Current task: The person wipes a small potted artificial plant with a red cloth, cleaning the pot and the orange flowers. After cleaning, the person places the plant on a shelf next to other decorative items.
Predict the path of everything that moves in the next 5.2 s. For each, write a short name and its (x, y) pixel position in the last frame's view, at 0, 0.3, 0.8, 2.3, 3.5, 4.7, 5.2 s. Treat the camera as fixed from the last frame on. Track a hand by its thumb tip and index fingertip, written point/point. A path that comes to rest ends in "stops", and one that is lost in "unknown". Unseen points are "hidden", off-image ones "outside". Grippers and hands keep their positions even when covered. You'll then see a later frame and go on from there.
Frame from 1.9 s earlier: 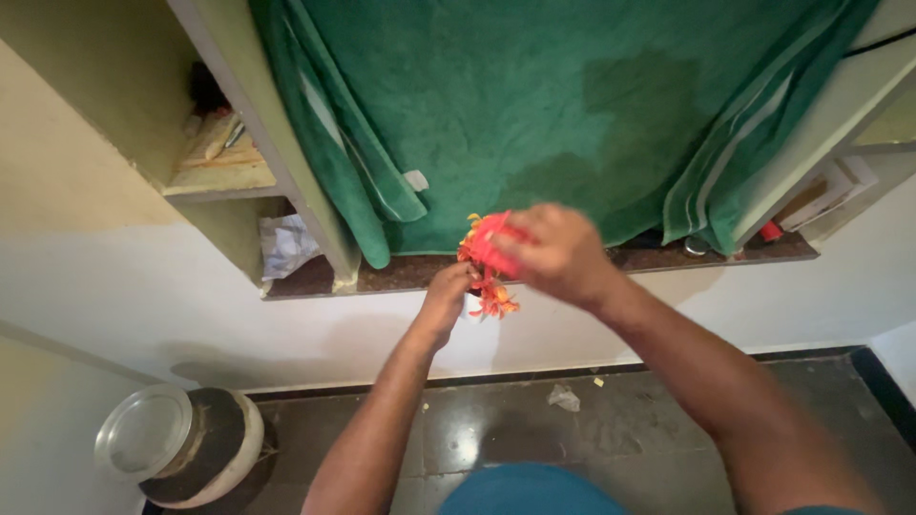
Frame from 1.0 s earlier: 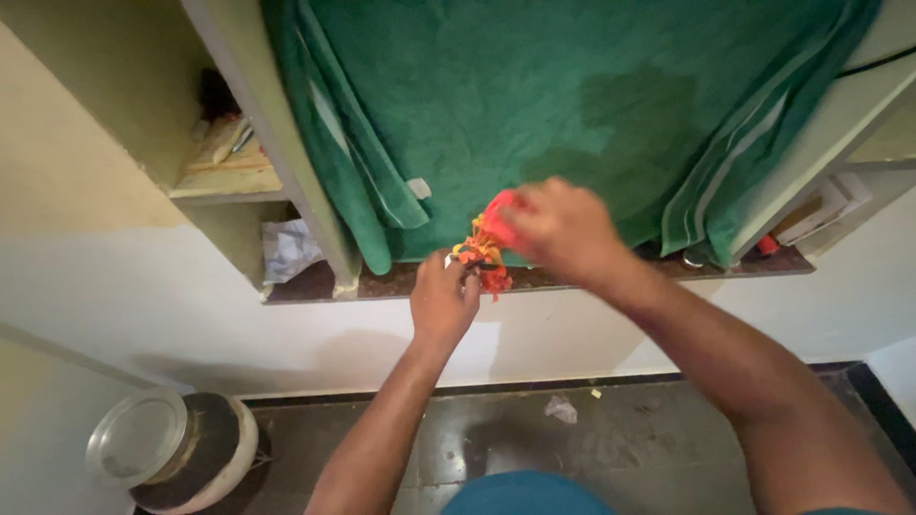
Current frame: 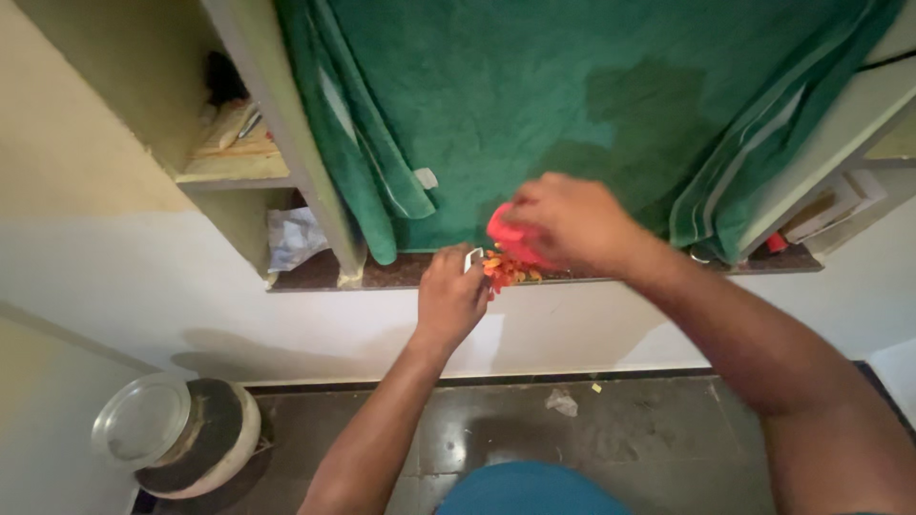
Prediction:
small white pot with orange artificial flowers: (494, 267) (495, 272) (487, 254) (492, 267) (488, 269) (478, 266) (476, 274)
red cloth: (515, 236) (564, 238) (558, 275) (536, 199) (502, 244) (502, 274) (508, 243)
left hand: (485, 285)/(480, 259) (478, 288)/(473, 266) (484, 268)/(489, 258) (488, 277)/(501, 283) (496, 277)/(507, 277) (473, 277)/(494, 272) (466, 281)/(487, 286)
right hand: (524, 244)/(510, 226) (562, 237)/(553, 224) (530, 250)/(530, 239) (539, 211)/(532, 194) (519, 261)/(508, 243) (521, 288)/(501, 271) (529, 254)/(510, 242)

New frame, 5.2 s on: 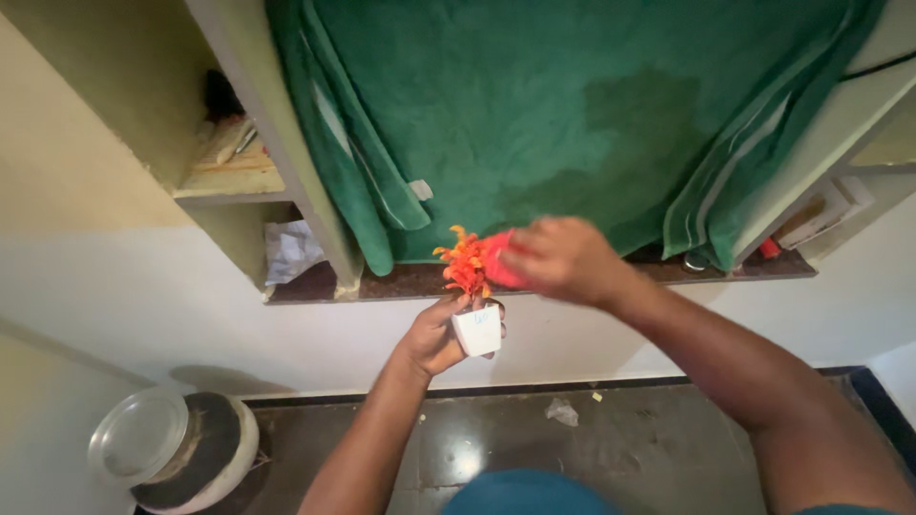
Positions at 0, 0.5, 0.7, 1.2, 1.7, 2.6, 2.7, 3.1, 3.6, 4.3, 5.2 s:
small white pot with orange artificial flowers: (471, 289) (495, 298) (499, 278) (492, 283) (493, 293) (496, 290) (493, 282) (450, 267) (464, 280) (439, 268) (438, 265)
red cloth: (502, 259) (543, 226) (530, 244) (506, 255) (500, 270) (565, 252) (553, 269) (532, 259) (479, 265) (474, 313) (490, 304)
left hand: (460, 295)/(481, 301) (488, 309)/(504, 310) (498, 305)/(496, 302) (494, 304)/(491, 294) (487, 306)/(481, 299) (488, 316)/(489, 291) (491, 311)/(491, 295) (456, 284)/(463, 283) (474, 293)/(485, 298) (442, 284)/(457, 276) (455, 288)/(458, 261)
right hand: (523, 270)/(505, 258) (557, 231)/(539, 213) (549, 256)/(532, 232) (522, 273)/(516, 253) (522, 285)/(502, 259) (547, 218)/(532, 223) (528, 236)/(518, 240) (517, 229)/(516, 227) (494, 281)/(483, 258) (486, 321)/(469, 298) (495, 301)/(489, 274)

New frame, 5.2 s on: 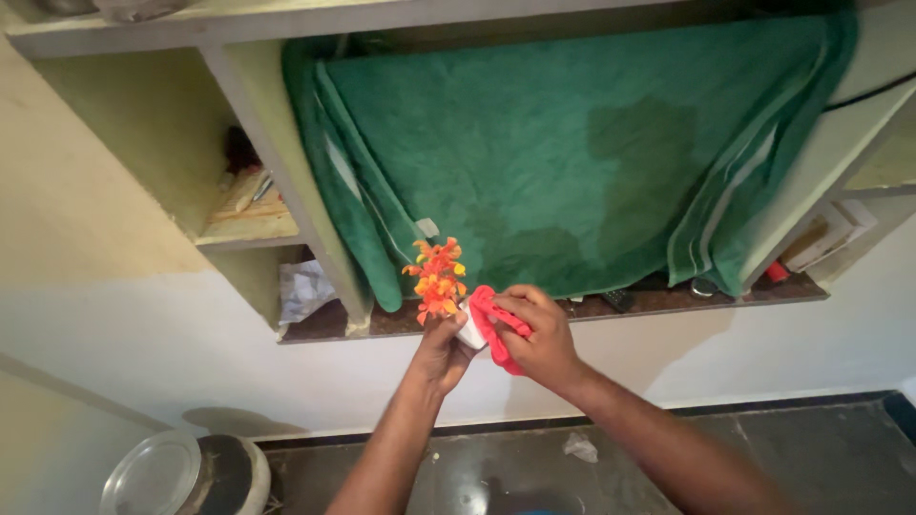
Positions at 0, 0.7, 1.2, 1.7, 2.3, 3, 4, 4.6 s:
small white pot with orange artificial flowers: (445, 292) (445, 285) (441, 279) (457, 277) (438, 282) (448, 301) (463, 297) (461, 299)
red cloth: (497, 329) (492, 328) (477, 330) (485, 337) (493, 325) (511, 313) (506, 339) (506, 324)
left hand: (462, 314)/(464, 288) (432, 290)/(455, 282) (426, 288)/(448, 280) (451, 297)/(477, 292) (416, 286)/(456, 277) (434, 299)/(462, 284) (458, 295)/(471, 274) (452, 295)/(464, 274)
right hand: (501, 326)/(495, 300) (498, 338)/(490, 312) (486, 340)/(477, 325) (485, 350)/(478, 325) (503, 337)/(498, 308) (519, 324)/(509, 292) (496, 343)/(495, 316) (499, 330)/(501, 304)

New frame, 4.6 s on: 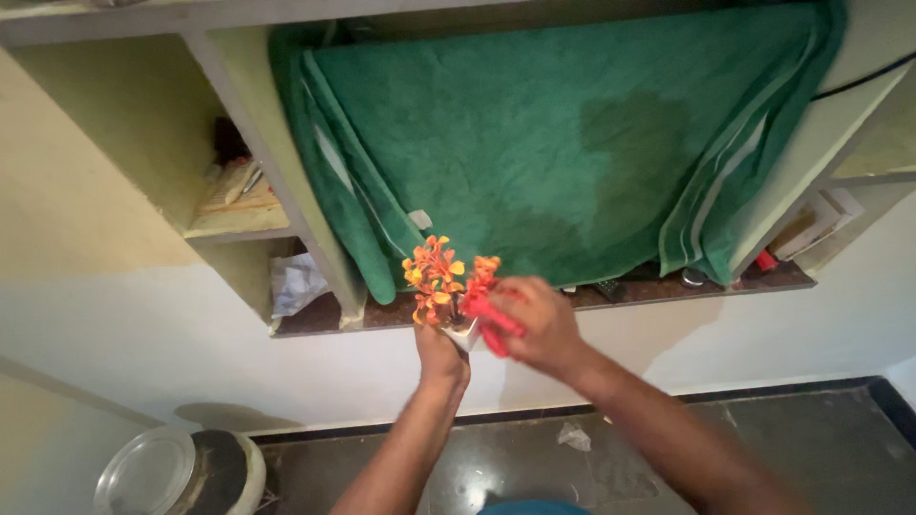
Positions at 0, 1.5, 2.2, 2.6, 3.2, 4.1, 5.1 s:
small white pot with orange artificial flowers: (447, 295) (448, 293) (471, 300) (474, 292) (472, 295) (492, 325) (474, 318)
red cloth: (492, 319) (506, 317) (507, 338) (508, 337) (502, 333) (522, 372) (511, 348)
left hand: (437, 291)/(449, 270) (416, 298)/(452, 293) (447, 295)/(489, 279) (440, 291)/(490, 284) (428, 302)/(469, 296) (448, 301)/(482, 311) (455, 309)/(479, 315)
right hand: (486, 326)/(486, 300) (515, 317)/(491, 291) (512, 341)/(487, 324) (504, 335)/(488, 311) (510, 334)/(493, 312) (524, 356)/(498, 341) (503, 340)/(487, 324)

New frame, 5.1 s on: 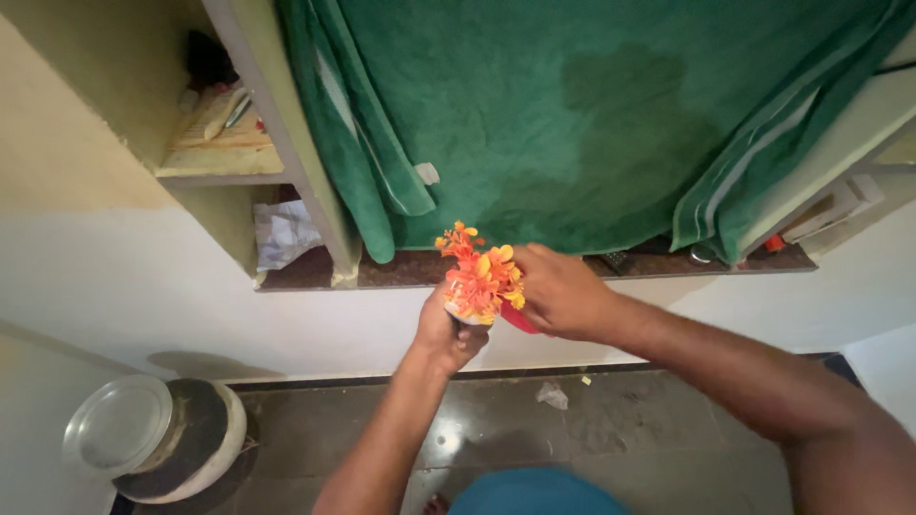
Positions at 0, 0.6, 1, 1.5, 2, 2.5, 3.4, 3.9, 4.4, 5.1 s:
small white pot with orange artificial flowers: (478, 282) (470, 330) (481, 336) (494, 335) (490, 319) (483, 274) (481, 262) (474, 258) (478, 263) (490, 257)
red cloth: (518, 318) (540, 325) (531, 327) (532, 324) (533, 322) (572, 379) (523, 330) (510, 315) (529, 289) (509, 309)
left hand: (459, 272)/(483, 279) (469, 293)/(493, 296) (483, 285)/(509, 300) (497, 291)/(524, 298) (491, 291)/(517, 291) (432, 262)/(464, 263) (438, 259)/(447, 252) (453, 266)/(456, 256) (447, 263)/(456, 262) (437, 270)/(463, 255)
right hand: (510, 308)/(494, 291) (509, 294)/(494, 280) (528, 322)/(516, 313) (530, 323)/(517, 315) (531, 331)/(515, 316) (556, 354)/(528, 346) (507, 296)/(491, 286) (501, 301)/(494, 286) (542, 322)/(527, 290) (523, 319)/(508, 285)

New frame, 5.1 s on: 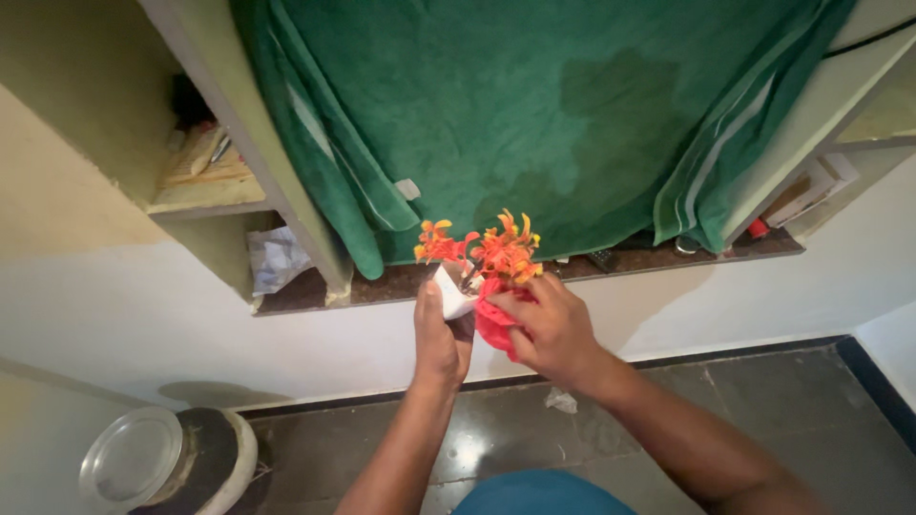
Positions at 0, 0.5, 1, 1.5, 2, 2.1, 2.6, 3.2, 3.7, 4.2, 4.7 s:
small white pot with orange artificial flowers: (477, 267) (464, 273) (488, 284) (491, 282) (502, 287) (502, 283) (456, 274) (462, 284) (462, 269) (472, 273) (486, 298)
red cloth: (497, 318) (522, 316) (520, 340) (525, 329) (524, 344) (524, 343) (508, 315) (507, 319) (510, 310) (523, 335) (548, 343)
left hand: (425, 284)/(450, 267) (415, 280)/(451, 272) (445, 278)/(474, 277) (458, 276)/(488, 288) (442, 267)/(476, 275) (453, 280)/(469, 270) (434, 277)/(470, 277) (439, 270)/(466, 253) (439, 277)/(456, 270) (447, 275)/(469, 265) (477, 279)/(513, 293)
right hand: (512, 327)/(494, 294) (527, 298)/(508, 274) (518, 317)/(494, 292) (523, 311)/(506, 291) (517, 326)/(501, 295) (514, 320)/(501, 290) (531, 321)/(497, 295) (518, 322)/(491, 301) (506, 299)/(489, 269) (505, 310)/(487, 301) (520, 329)/(501, 313)

